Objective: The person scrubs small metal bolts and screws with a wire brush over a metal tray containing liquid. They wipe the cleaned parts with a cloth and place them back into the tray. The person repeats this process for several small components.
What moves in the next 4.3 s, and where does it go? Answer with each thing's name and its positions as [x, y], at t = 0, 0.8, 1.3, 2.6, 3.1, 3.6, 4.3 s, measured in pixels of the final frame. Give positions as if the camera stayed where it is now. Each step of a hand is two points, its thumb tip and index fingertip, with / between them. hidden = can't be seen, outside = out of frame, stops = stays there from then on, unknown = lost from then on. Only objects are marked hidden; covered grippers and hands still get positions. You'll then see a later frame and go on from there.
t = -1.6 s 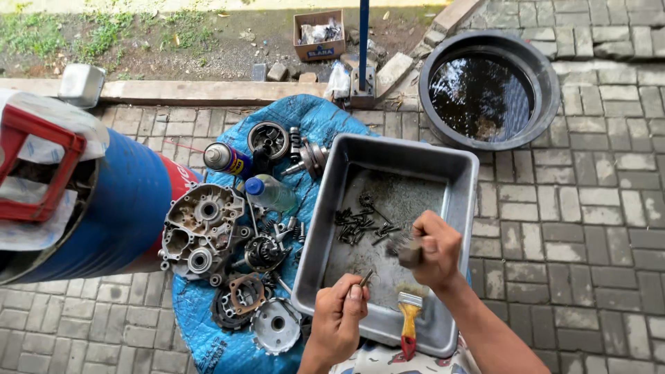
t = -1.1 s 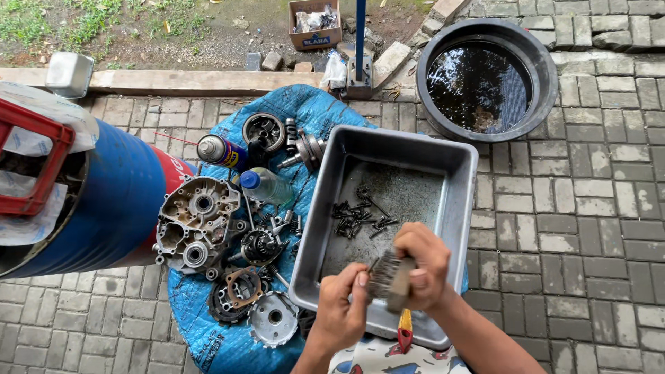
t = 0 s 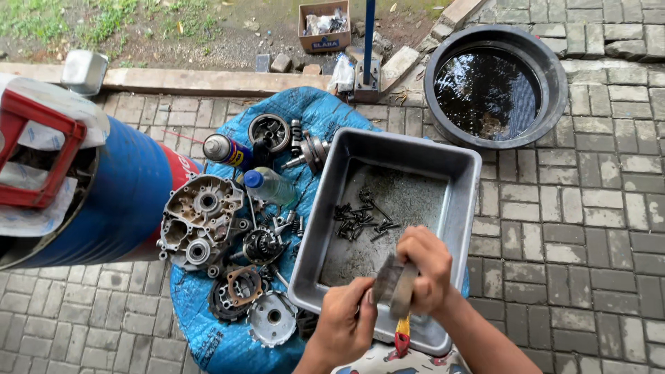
wooden-handled wire brush: [398, 285] [411, 266] [423, 283] [410, 265] [401, 290] [405, 253] [418, 265]
small metal bolt: [373, 283] [379, 289] [372, 267] [369, 274] [374, 278] [364, 289] [356, 273]
left hand: [373, 296]/[382, 288] [378, 306]/[382, 299] [369, 283]/[372, 280] [362, 286]/[371, 293] [373, 290]/[375, 289] [356, 302]/[366, 303] [370, 276]/[364, 269]
right hand: [424, 281]/[406, 268] [435, 267]/[418, 257] [412, 306]/[419, 269] [434, 250]/[414, 259] [432, 290]/[404, 275] [416, 244]/[407, 256] [438, 250]/[406, 264]

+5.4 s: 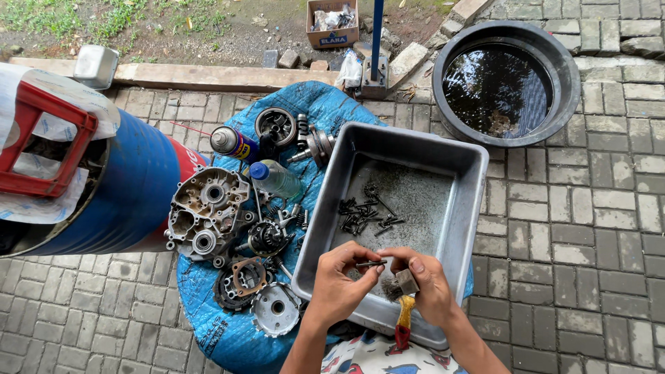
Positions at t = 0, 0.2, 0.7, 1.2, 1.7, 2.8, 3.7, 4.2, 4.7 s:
wooden-handled wire brush: [402, 284] [404, 289] [416, 279] [399, 244] [418, 256] [410, 274] [408, 287] [398, 256] [408, 286]
small metal bolt: [371, 264] [367, 261] [363, 250] [380, 262] [374, 262] [370, 254] [379, 276] [375, 282] [368, 271]
left hand: [380, 265]/[379, 262] [381, 264]/[377, 259] [370, 260]/[378, 256] [376, 274]/[381, 263] [364, 270]/[372, 261] [362, 263]/[370, 260] [378, 286]/[380, 286] [367, 288]/[368, 298] [359, 277]/[363, 286]
right hand: [416, 260]/[380, 255] [416, 266]/[383, 256] [429, 257]/[397, 258] [420, 224]/[409, 241] [434, 225]/[421, 245] [425, 246]/[405, 260] [422, 265]/[402, 273] [415, 232]/[406, 249] [424, 263]/[406, 266]

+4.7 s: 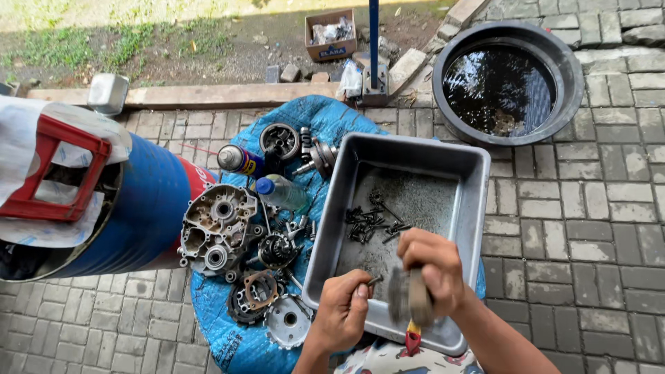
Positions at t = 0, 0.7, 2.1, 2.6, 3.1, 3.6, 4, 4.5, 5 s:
wooden-handled wire brush: [414, 294] [438, 283] [391, 277] [408, 275] [441, 310] [419, 292] [416, 285] [416, 273] [435, 292]
small metal bolt: [374, 280] [384, 282] [375, 309] [380, 301] [386, 294] [388, 301] [386, 296] [393, 300] [387, 282]
left hand: [366, 287]/[370, 296] [371, 288]/[377, 297] [364, 318]/[375, 316] [375, 332]/[384, 335] [375, 301]/[384, 302] [379, 310]/[390, 305] [377, 302]/[390, 300] [379, 307]/[390, 303] [377, 289]/[386, 290]
right hand: [427, 270]/[412, 274] [447, 249]/[425, 268] [401, 254]/[399, 270] [416, 249]/[407, 265] [455, 282]/[425, 290] [430, 265]/[415, 277] [429, 260]/[413, 269] [430, 249]/[415, 266] [447, 263]/[421, 275]

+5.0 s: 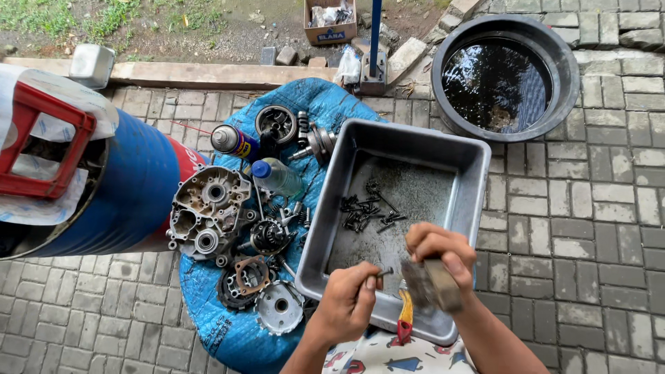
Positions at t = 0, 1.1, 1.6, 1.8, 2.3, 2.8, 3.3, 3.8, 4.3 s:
wooden-handled wire brush: [433, 284] [414, 270] [431, 301] [409, 262] [429, 290] [410, 276] [420, 275] [422, 293] [410, 264]
small metal bolt: [384, 272] [386, 291] [391, 285] [391, 298] [385, 279] [381, 287] [382, 283] [386, 287] [382, 283]
left hand: [374, 279]/[383, 280] [374, 296]/[383, 302] [378, 292]/[388, 299] [380, 303]/[389, 304] [374, 285]/[384, 289] [371, 294]/[382, 293] [371, 288]/[378, 290] [375, 293]/[384, 297] [372, 288]/[381, 288]
right hand: [448, 255]/[420, 266] [430, 248]/[411, 260] [447, 276]/[415, 278] [422, 239]/[409, 255] [446, 261]/[415, 269] [421, 250]/[406, 264] [434, 250]/[415, 261] [437, 264]/[412, 275] [423, 240]/[410, 257]

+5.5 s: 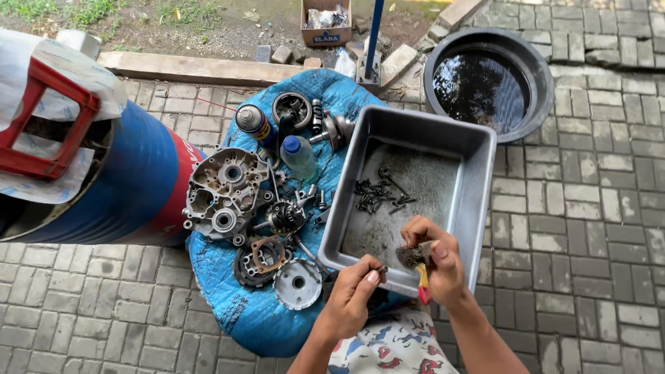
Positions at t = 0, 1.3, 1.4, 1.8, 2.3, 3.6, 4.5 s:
wooden-handled wire brush: [419, 255] [436, 249] [446, 269] [435, 268] [438, 266] [428, 272] [438, 276]
small metal bolt: [380, 270] [402, 269] [401, 262] [404, 271] [404, 278] [400, 281] [394, 260]
left hand: [375, 273]/[382, 283] [396, 273]/[397, 284] [396, 264]/[392, 279] [402, 278]/[397, 291] [397, 280]/[394, 292] [395, 283]/[389, 297] [391, 261]/[384, 278]
right hand: [437, 243]/[415, 251] [442, 251]/[434, 250] [473, 309]/[436, 284] [446, 305]/[418, 278] [442, 270]/[431, 265] [436, 281]/[419, 267] [454, 308]/[423, 281]

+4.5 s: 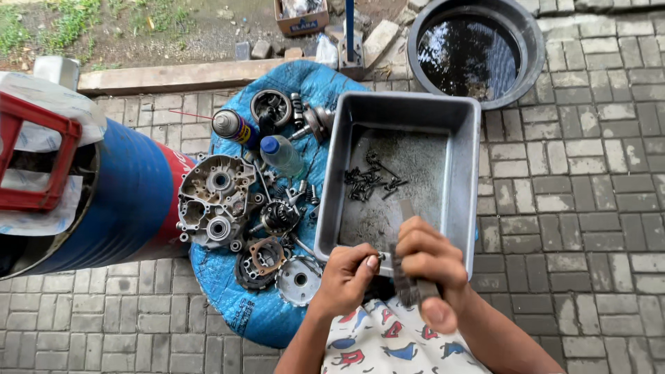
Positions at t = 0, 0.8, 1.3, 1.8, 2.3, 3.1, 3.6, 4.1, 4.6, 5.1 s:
wooden-handled wire brush: [416, 272] [406, 245] [404, 253] [406, 255] [422, 264] [426, 259] [414, 258] [421, 243] [425, 253] [411, 235]
small metal bolt: [379, 256] [372, 262] [357, 269] [371, 250] [377, 267] [386, 262] [392, 269] [402, 271] [392, 248] [394, 248]
left hand: [376, 257]/[372, 274] [374, 262]/[368, 275] [369, 269]/[354, 280] [375, 249]/[368, 257] [378, 260]/[376, 262] [381, 273]/[389, 280] [393, 281]/[397, 273] [399, 285]/[404, 286] [392, 260]/[398, 263] [393, 261]/[400, 262]
right hand: [430, 306]/[404, 277] [384, 252]/[393, 247] [372, 274]/[375, 272] [378, 257]/[383, 258] [377, 268]/[391, 273] [422, 274]/[418, 271] [420, 274]/[411, 267] [426, 245]/[417, 244] [439, 279]/[421, 264] [422, 242]/[413, 238]

